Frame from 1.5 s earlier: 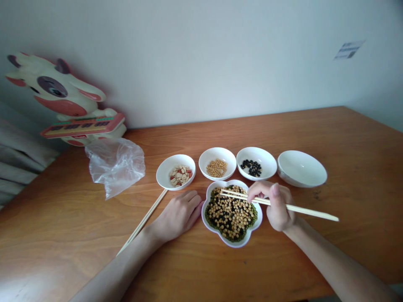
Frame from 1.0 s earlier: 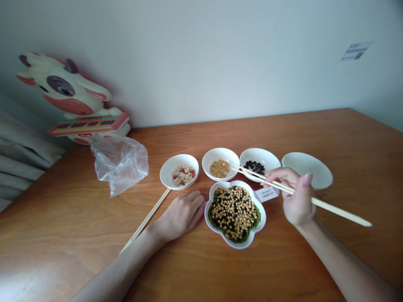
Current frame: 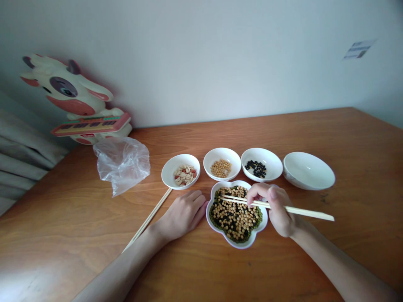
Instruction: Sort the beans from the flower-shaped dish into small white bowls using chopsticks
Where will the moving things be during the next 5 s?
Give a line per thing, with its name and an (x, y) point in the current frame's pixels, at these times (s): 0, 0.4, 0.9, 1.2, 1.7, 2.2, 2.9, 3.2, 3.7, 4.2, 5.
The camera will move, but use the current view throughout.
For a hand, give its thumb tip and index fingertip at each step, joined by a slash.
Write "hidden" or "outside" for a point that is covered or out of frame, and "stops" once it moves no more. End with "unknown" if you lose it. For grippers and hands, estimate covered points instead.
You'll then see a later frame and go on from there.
pair of wooden chopsticks: (277, 207) (278, 208) (276, 209) (275, 209) (276, 209) (276, 208) (275, 209) (275, 207) (295, 212) (301, 201) (276, 208)
right hand: (271, 190)/(251, 208) (272, 191)/(253, 208) (267, 193)/(250, 208) (266, 194)/(249, 208) (268, 192)/(250, 208) (270, 192)/(249, 208) (268, 193)/(249, 208) (266, 191)/(249, 209) (303, 197)/(261, 208) (314, 186)/(267, 188) (267, 194)/(250, 209)

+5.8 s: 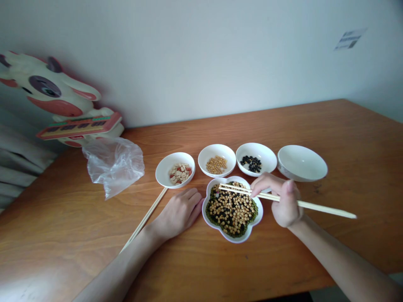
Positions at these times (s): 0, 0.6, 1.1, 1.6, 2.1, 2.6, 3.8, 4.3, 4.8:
pair of wooden chopsticks: (286, 201) (301, 193) (294, 190) (300, 191) (300, 193) (295, 190) (291, 187) (294, 191) (291, 191)
right hand: (292, 185)/(255, 200) (303, 174)/(265, 191) (291, 173)/(263, 191) (297, 171)/(266, 191) (289, 178)/(268, 195) (284, 172)/(264, 194) (282, 167)/(264, 192) (283, 173)/(266, 196) (278, 173)/(262, 193)

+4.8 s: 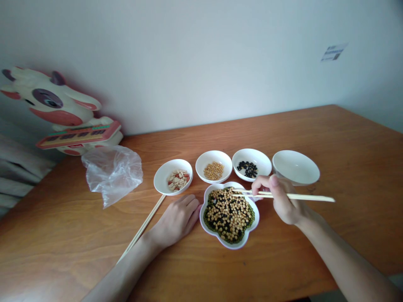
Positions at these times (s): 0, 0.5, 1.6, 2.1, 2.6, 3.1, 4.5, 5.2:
pair of wooden chopsticks: (283, 195) (284, 196) (305, 194) (300, 193) (285, 195) (287, 196) (288, 196) (288, 202)
right hand: (271, 179)/(257, 199) (272, 179)/(256, 199) (317, 169)/(271, 188) (301, 173)/(266, 194) (280, 179)/(259, 198) (282, 181)/(260, 199) (281, 180)/(260, 200) (271, 187)/(258, 203)

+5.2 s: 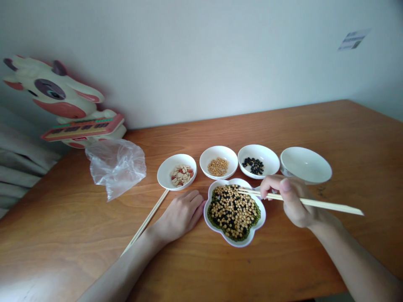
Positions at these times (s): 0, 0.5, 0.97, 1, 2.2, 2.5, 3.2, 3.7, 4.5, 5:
pair of wooden chopsticks: (300, 201) (297, 196) (301, 197) (301, 197) (297, 196) (301, 196) (297, 195) (322, 194) (296, 200) (291, 198)
right hand: (282, 185)/(266, 200) (285, 180)/(265, 198) (286, 180)/(268, 199) (286, 180)/(267, 200) (284, 179)/(265, 198) (291, 177)/(267, 198) (285, 176)/(265, 197) (331, 171)/(281, 192) (298, 180)/(263, 201) (284, 180)/(262, 202)

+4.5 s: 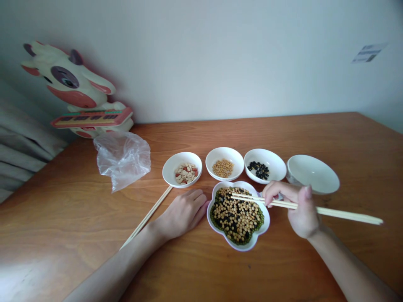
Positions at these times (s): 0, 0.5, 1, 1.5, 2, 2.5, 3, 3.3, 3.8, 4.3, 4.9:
pair of wooden chopsticks: (305, 208) (299, 206) (303, 203) (324, 211) (321, 202) (301, 209) (300, 205) (297, 205) (293, 204) (290, 205) (290, 207)
right hand: (309, 188)/(270, 207) (294, 187)/(268, 207) (298, 185)/(269, 204) (337, 193)/(282, 205) (337, 179)/(282, 185) (298, 190)/(266, 206) (296, 189)/(268, 205) (293, 188)/(266, 206) (290, 187)/(265, 207) (287, 187)/(264, 206) (287, 193)/(266, 208)

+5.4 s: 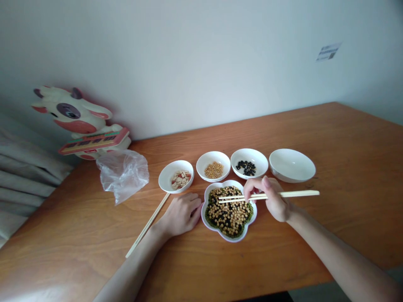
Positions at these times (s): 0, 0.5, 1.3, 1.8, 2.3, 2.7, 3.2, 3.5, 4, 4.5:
pair of wooden chopsticks: (269, 196) (276, 193) (269, 196) (271, 197) (269, 195) (297, 185) (298, 183) (293, 185) (277, 189) (267, 195)
right hand: (263, 181)/(249, 204) (272, 172)/(257, 204) (259, 178)/(256, 211) (266, 175)/(258, 210) (260, 175)/(257, 208) (307, 160)/(271, 181) (312, 161)/(269, 176) (292, 163)/(263, 186) (268, 173)/(253, 194) (259, 179)/(247, 201)

